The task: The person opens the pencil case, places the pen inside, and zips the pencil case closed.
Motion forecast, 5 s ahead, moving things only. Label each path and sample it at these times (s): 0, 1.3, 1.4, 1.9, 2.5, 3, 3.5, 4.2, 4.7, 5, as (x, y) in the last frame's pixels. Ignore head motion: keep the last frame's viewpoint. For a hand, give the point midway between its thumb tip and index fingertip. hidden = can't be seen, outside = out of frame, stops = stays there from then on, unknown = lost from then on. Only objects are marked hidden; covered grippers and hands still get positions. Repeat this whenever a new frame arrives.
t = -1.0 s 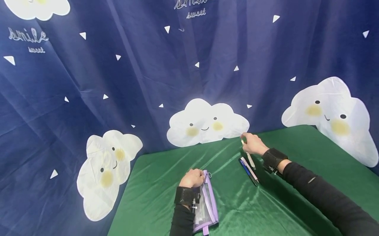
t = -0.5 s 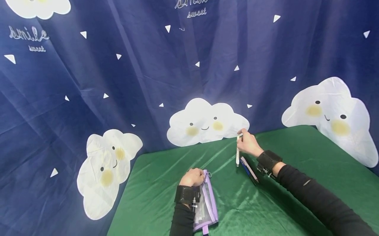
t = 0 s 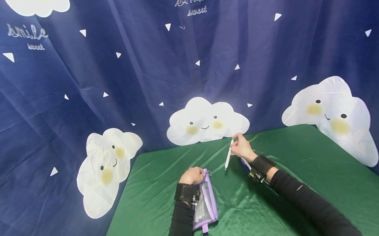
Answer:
white pen: (229, 154) (209, 173) (209, 174) (205, 179) hidden hidden hidden hidden hidden hidden
right hand: (232, 143) (214, 166) (213, 167) (208, 178) (203, 186) (202, 193) (200, 195) (200, 205) (202, 210) (203, 209)

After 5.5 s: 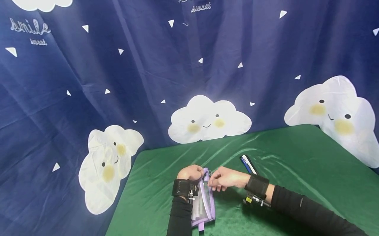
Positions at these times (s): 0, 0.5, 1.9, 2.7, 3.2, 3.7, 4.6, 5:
black pen: (252, 165) (252, 165) (252, 165) (254, 166) (257, 164) (254, 155) (247, 153) (241, 151)
right hand: (211, 187) (228, 158) (249, 157) (252, 158) (255, 154) (250, 143) (243, 140) (238, 139)

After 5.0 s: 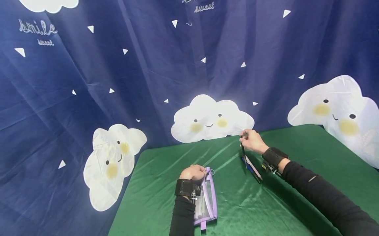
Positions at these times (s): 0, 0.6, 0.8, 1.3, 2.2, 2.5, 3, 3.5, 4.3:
black pen: (243, 151) (229, 154) (222, 158) (213, 167) (209, 172) (206, 176) hidden hidden hidden
right hand: (241, 138) (233, 142) (229, 146) (219, 157) (207, 176) (206, 181) (206, 186) (203, 191) (200, 194)

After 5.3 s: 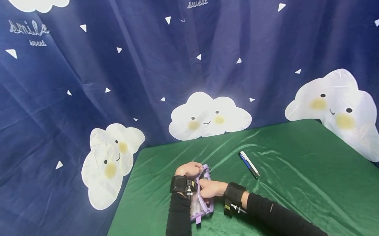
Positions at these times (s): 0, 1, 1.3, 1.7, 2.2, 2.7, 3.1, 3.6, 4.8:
blue pen: (248, 165) (248, 165) (248, 165) (248, 165) (248, 165) (244, 166) (240, 168) (238, 168) (231, 155)
right hand: (200, 199) (206, 176) (213, 165) (229, 150) (237, 153) (239, 158) (240, 157) (237, 157) (232, 138)

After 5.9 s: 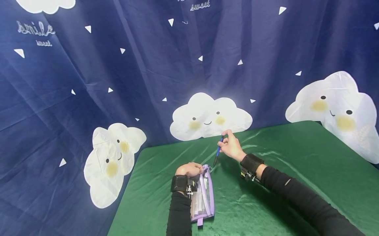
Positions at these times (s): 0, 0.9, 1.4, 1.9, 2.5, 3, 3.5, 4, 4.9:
blue pen: (219, 151) (210, 163) (206, 169) (206, 172) (205, 174) hidden hidden hidden hidden
right hand: (220, 140) (214, 153) (210, 161) (205, 172) (204, 178) (203, 183) (201, 186) (202, 189) (198, 194)

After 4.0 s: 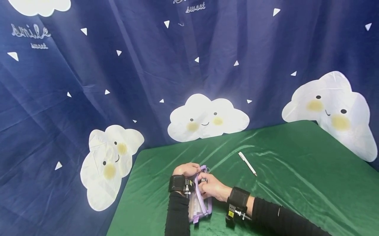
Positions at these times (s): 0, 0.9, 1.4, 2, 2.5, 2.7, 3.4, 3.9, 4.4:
right hand: (199, 190) (196, 195) (199, 201) (199, 199) (201, 197) (202, 195) (211, 175) (225, 155) (235, 149)

